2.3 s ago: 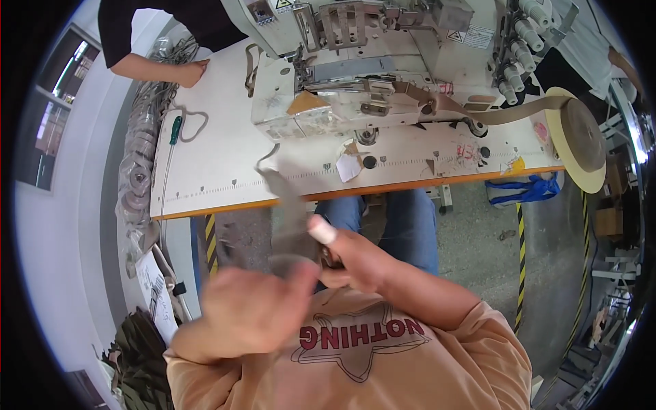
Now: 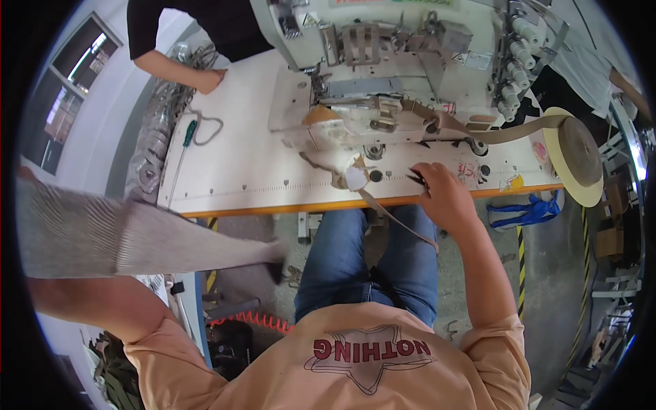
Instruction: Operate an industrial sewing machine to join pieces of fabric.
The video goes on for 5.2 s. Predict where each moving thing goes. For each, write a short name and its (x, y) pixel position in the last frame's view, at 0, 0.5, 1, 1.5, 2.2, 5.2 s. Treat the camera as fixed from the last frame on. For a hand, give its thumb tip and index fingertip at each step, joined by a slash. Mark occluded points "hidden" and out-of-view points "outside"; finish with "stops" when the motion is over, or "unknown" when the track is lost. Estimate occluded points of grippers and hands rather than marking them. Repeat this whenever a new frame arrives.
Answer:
gray herringbone fabric strip with black backing: hidden (304, 186) (284, 190) (288, 197) (290, 236) (349, 240)
black thread snips: (418, 179) (440, 154) stops
brown binding tape: (497, 135) (497, 135) (497, 135) (497, 135) (497, 135) (497, 120)
right hand: (426, 192)/(418, 170) (317, 244)/(299, 233) (286, 245)/(272, 244) (283, 251)/(280, 247) (289, 296)/(298, 295) (432, 113)/(433, 103)

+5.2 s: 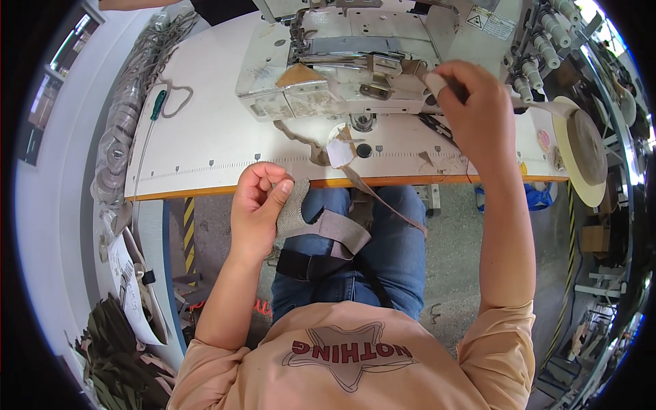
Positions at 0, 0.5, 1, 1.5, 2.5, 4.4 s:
brown binding tape: (512, 101) (508, 121) (517, 117) (504, 115) (468, 68) (475, 110)
right hand: (444, 80)/(445, 69) (440, 95)/(446, 94) (449, 91)/(444, 86) (430, 96)/(428, 100) (446, 66)/(451, 65) (476, 120)/(476, 102)

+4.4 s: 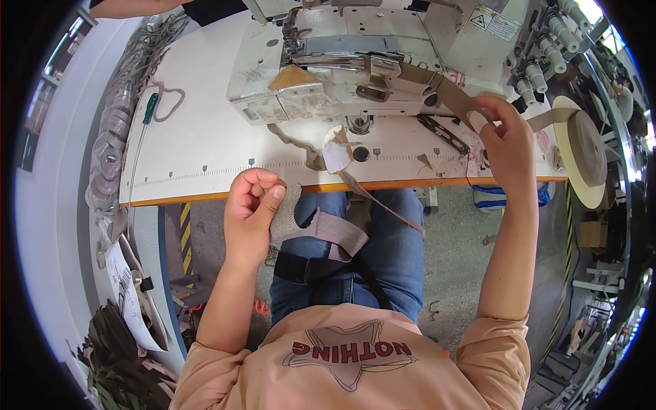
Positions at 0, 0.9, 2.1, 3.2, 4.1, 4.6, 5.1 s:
gray herringbone fabric strip with black backing: (328, 229) (262, 167) (266, 167) (275, 165) (284, 152) (286, 145) (278, 135)
left hand: (280, 190)/(272, 177) (254, 75)/(245, 59) (279, 106)/(287, 75) (281, 106)/(289, 75) (280, 107)/(293, 75) (278, 107)/(294, 75) (274, 105)/(294, 75)
right hand: (476, 122)/(476, 104) (278, 268)/(274, 256) (255, 241)/(233, 223) (265, 235)/(243, 220) (279, 207)/(257, 198) (278, 184)/(258, 180) (269, 174)/(252, 164)

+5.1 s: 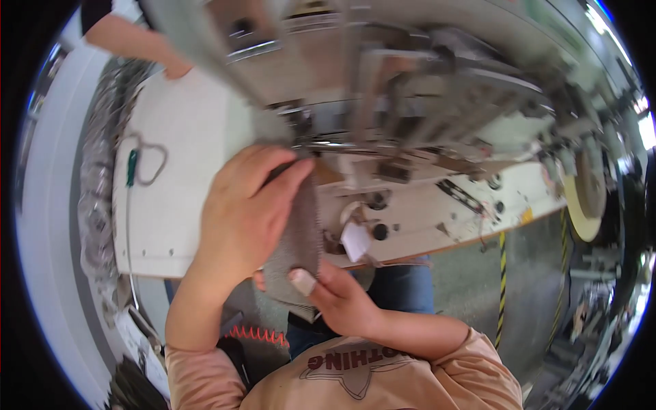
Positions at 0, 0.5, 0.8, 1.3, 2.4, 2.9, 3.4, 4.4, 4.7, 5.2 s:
gray herringbone fabric strip with black backing: (297, 236) (306, 238) (311, 227) (311, 233) (300, 236) (310, 240) (303, 229) (305, 216) stops
brown binding tape: (487, 164) (487, 164) (508, 161) (473, 290) (479, 202) stops
left hand: (287, 201)/(309, 168) (276, 199)/(295, 176) (281, 193)/(300, 170) (278, 194)/(296, 170) (286, 197)/(305, 171) (290, 202)/(310, 169) (288, 197)/(305, 169) (291, 192)/(308, 163) stops
right hand: (293, 276)/(270, 260) (538, 196)/(543, 191) (562, 169)/(565, 155) (462, 272)/(455, 263) (328, 239)/(322, 217) (313, 302)/(308, 300) (309, 279)/(308, 282) (320, 219)/(313, 226) (320, 204)/(313, 207) (317, 208)/(310, 205)

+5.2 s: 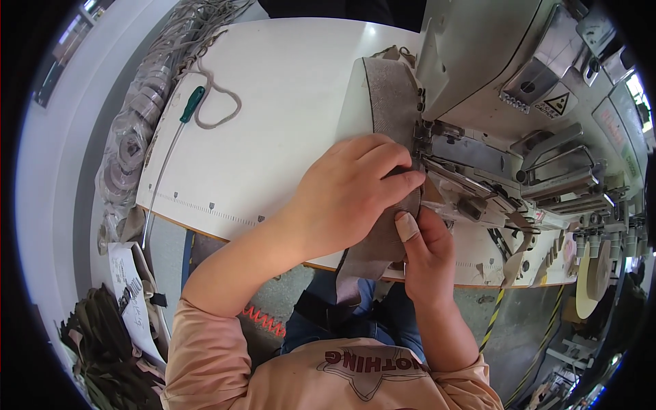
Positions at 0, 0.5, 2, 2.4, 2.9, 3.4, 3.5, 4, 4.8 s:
gray herringbone fabric strip with black backing: (387, 220) (397, 178) (394, 170) stops
left hand: (386, 192)/(415, 174) (388, 87)/(393, 83) (270, 150)/(274, 152) (262, 145)/(260, 149) (247, 145)/(243, 147) (228, 157)/(221, 163) (221, 157)/(215, 163) (205, 135)/(219, 136) (193, 136)/(208, 126)

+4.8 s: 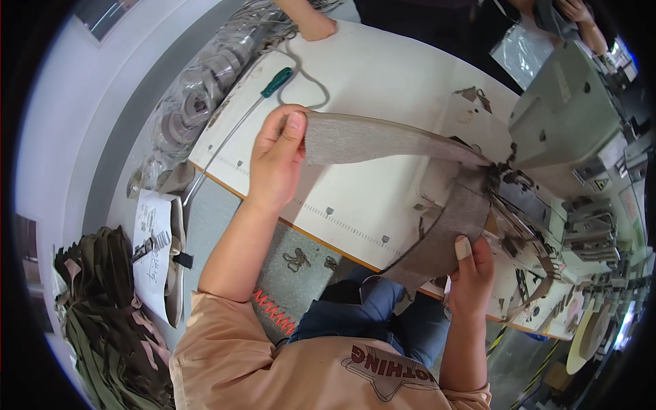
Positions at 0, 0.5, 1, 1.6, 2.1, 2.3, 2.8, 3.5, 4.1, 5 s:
gray herringbone fabric strip with black backing: (468, 193) (455, 227) (456, 228) (459, 224) (457, 225) (454, 230) (447, 229) (451, 234) stops
brown binding tape: (541, 288) (541, 288) (541, 288) (541, 288) (541, 288) (541, 288) (541, 288) (543, 298) (558, 283) (543, 288)
left hand: (294, 114)/(309, 109) (448, 217)/(473, 199) (451, 215)/(476, 199) (450, 215)/(471, 201) (450, 215)/(472, 202) (448, 219)/(472, 206) (447, 216)/(473, 204) (445, 207)/(477, 201) stops
right hand: (459, 239)/(454, 232) (432, 250)/(425, 254) (432, 252)/(426, 251) (446, 250)/(437, 248) (434, 254)/(428, 259) (427, 258)/(423, 265) (432, 252)/(427, 262) (552, 284)/(548, 280) (550, 289)/(555, 287) (445, 269)/(449, 252)

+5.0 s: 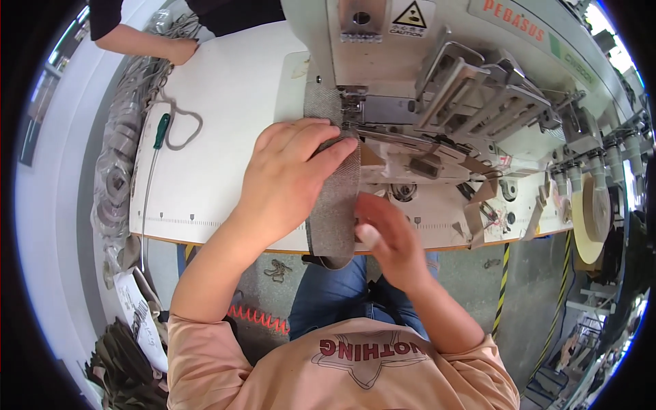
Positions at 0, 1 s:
right hand: (361, 225)/(359, 205) (322, 240)/(320, 243)

